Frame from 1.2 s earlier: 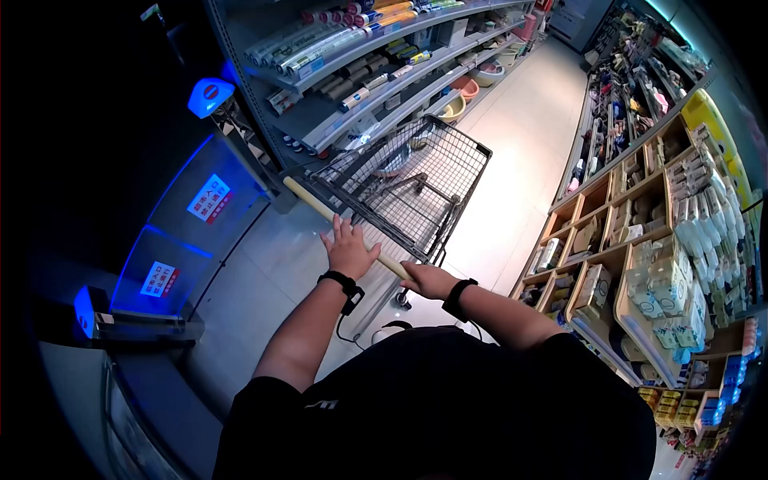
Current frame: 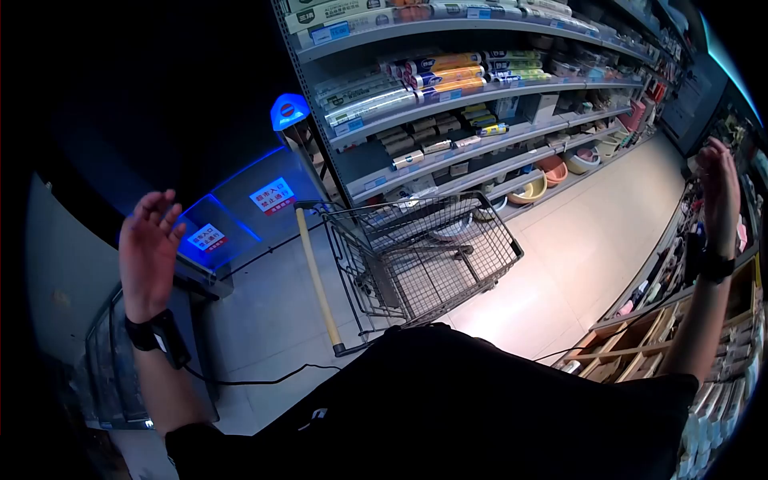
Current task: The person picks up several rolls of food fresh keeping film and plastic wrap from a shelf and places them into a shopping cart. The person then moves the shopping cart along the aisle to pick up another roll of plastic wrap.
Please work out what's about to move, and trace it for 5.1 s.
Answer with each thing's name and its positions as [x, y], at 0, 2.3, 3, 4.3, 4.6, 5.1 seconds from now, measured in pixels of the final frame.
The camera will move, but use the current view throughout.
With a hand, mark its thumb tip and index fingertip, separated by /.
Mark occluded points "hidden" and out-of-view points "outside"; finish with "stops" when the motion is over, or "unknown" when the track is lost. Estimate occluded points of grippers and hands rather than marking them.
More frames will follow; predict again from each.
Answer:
white cling film roll: [372, 118] hidden [413, 217] [418, 278] stops
left hand: [136, 207]/[158, 189] [333, 98]/[328, 93] [383, 212]/[375, 218] [393, 240]/[394, 240] [394, 175]/[400, 176] [333, 110]/[323, 112]
right hand: [722, 154]/[710, 135] [397, 73]/[393, 79] [441, 192]/[442, 196] [437, 223]/[436, 221] [434, 155]/[430, 151] [390, 81]/[395, 80]

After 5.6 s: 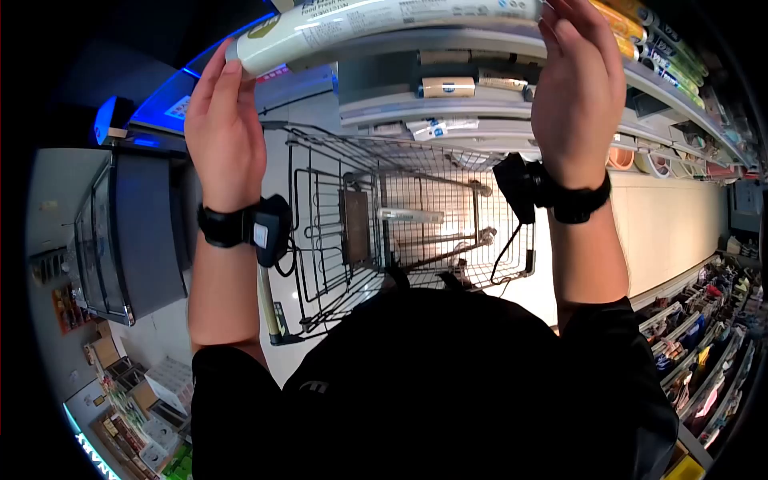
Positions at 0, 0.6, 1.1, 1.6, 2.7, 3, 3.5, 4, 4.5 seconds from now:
white cling film roll: [384, 17] [424, 199] [416, 204] stops
white cling film roll: hidden hidden hidden hidden outside outside outside [482, 18] outside
left hand: [228, 61]/[232, 40] [383, 201]/[385, 197] [387, 200]/[383, 197] [398, 190]/[398, 187] outside [315, 5]/outside [217, 33]/[215, 17] [111, 189]/[131, 98] outside/[138, 455]
right hand: [581, 24]/outside [464, 194]/[468, 189] [442, 201]/[449, 199] [455, 187]/[454, 186] outside outside outside [705, 71]/[638, 21] [738, 378]/[723, 321]

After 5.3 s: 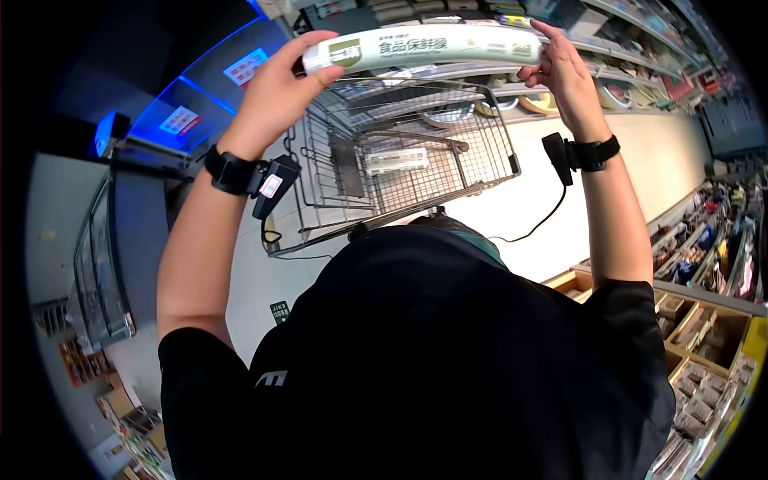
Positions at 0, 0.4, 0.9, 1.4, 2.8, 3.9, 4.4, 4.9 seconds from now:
white cling film roll: [422, 46] [419, 33] [425, 15] [403, 86] [400, 176] stops
left hand: [340, 66]/[337, 39] [356, 48]/[350, 28] [370, 34]/[362, 22] [368, 101]/[365, 98] [377, 168]/[377, 167] outside outside outside
right hand: [557, 38]/[532, 23] [630, 105]/[618, 113] outside [452, 44]/[442, 58] [429, 146]/[431, 152] outside outside outside

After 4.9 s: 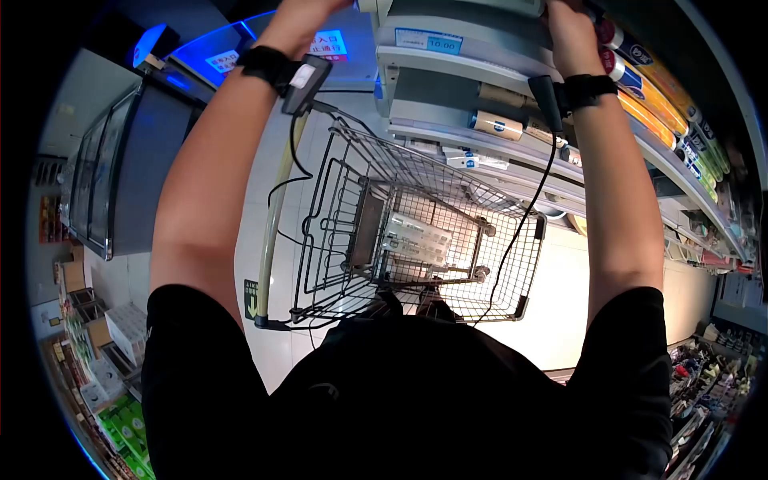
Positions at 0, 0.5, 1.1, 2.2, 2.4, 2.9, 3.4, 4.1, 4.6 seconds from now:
white cling film roll: [462, 4] [441, 158] [433, 217] [426, 217] stops
white cling film roll: outside outside outside outside outside outside outside outside [469, 142]
left hand: outside [372, 142]/[378, 132] [402, 211]/[401, 211] [459, 175]/[465, 179] [469, 115]/[486, 117] outside outside outside [375, 110]/[386, 109]
right hand: outside [519, 164]/[513, 159] [470, 219]/[473, 221] [534, 169]/[525, 165] [598, 116]/[582, 106] outside [562, 1]/outside outside [575, 139]/[559, 134]

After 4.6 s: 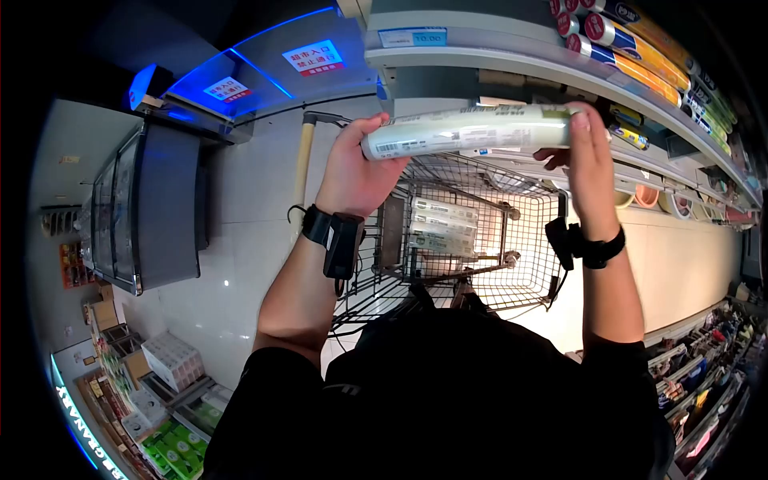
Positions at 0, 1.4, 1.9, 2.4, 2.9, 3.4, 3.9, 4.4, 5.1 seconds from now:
white cling film roll: [470, 130] [461, 229] [444, 261] stops
orange and blue plastic wrap roll: [641, 28] [641, 28] [641, 28] [641, 28] [641, 28] [641, 28] [640, 29] [642, 76] [507, 225]
left hand: [373, 114]/[384, 110] [427, 214]/[428, 227] [417, 253]/[410, 260] [425, 235]/[426, 235] [485, 179]/[497, 182] [623, 9]/outside [642, 35]/[601, 19] [638, 67]/[586, 15] [469, 215]/[458, 219]
right hand: [577, 109]/[560, 107] [502, 213]/[502, 220] [470, 257]/[470, 265] [490, 238]/[487, 242] [606, 199]/[599, 193] [717, 90]/[706, 79] [704, 74]/[691, 72] [711, 112]/[702, 100] [570, 222]/[562, 227]

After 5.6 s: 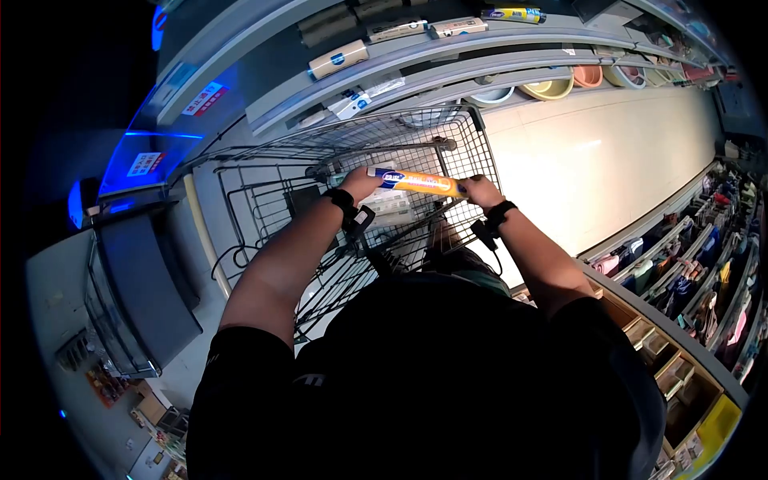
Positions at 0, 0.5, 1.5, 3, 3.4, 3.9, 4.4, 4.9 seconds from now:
orange and blue plastic wrap roll: [416, 182] [427, 169] [424, 140] stops
orange and blue plastic wrap roll: hidden hidden hidden outside [442, 94] [429, 169] [431, 158] [430, 152]
left hand: [381, 176]/[379, 173] [399, 168]/[402, 165] [389, 154]/[383, 146] outside [363, 108]/[359, 98] [393, 177]/[391, 179] [403, 168]/[405, 166] [402, 162]/[399, 155]
right hand: [462, 177]/[462, 183] [456, 162]/[467, 167] [449, 137]/[452, 137] unknown

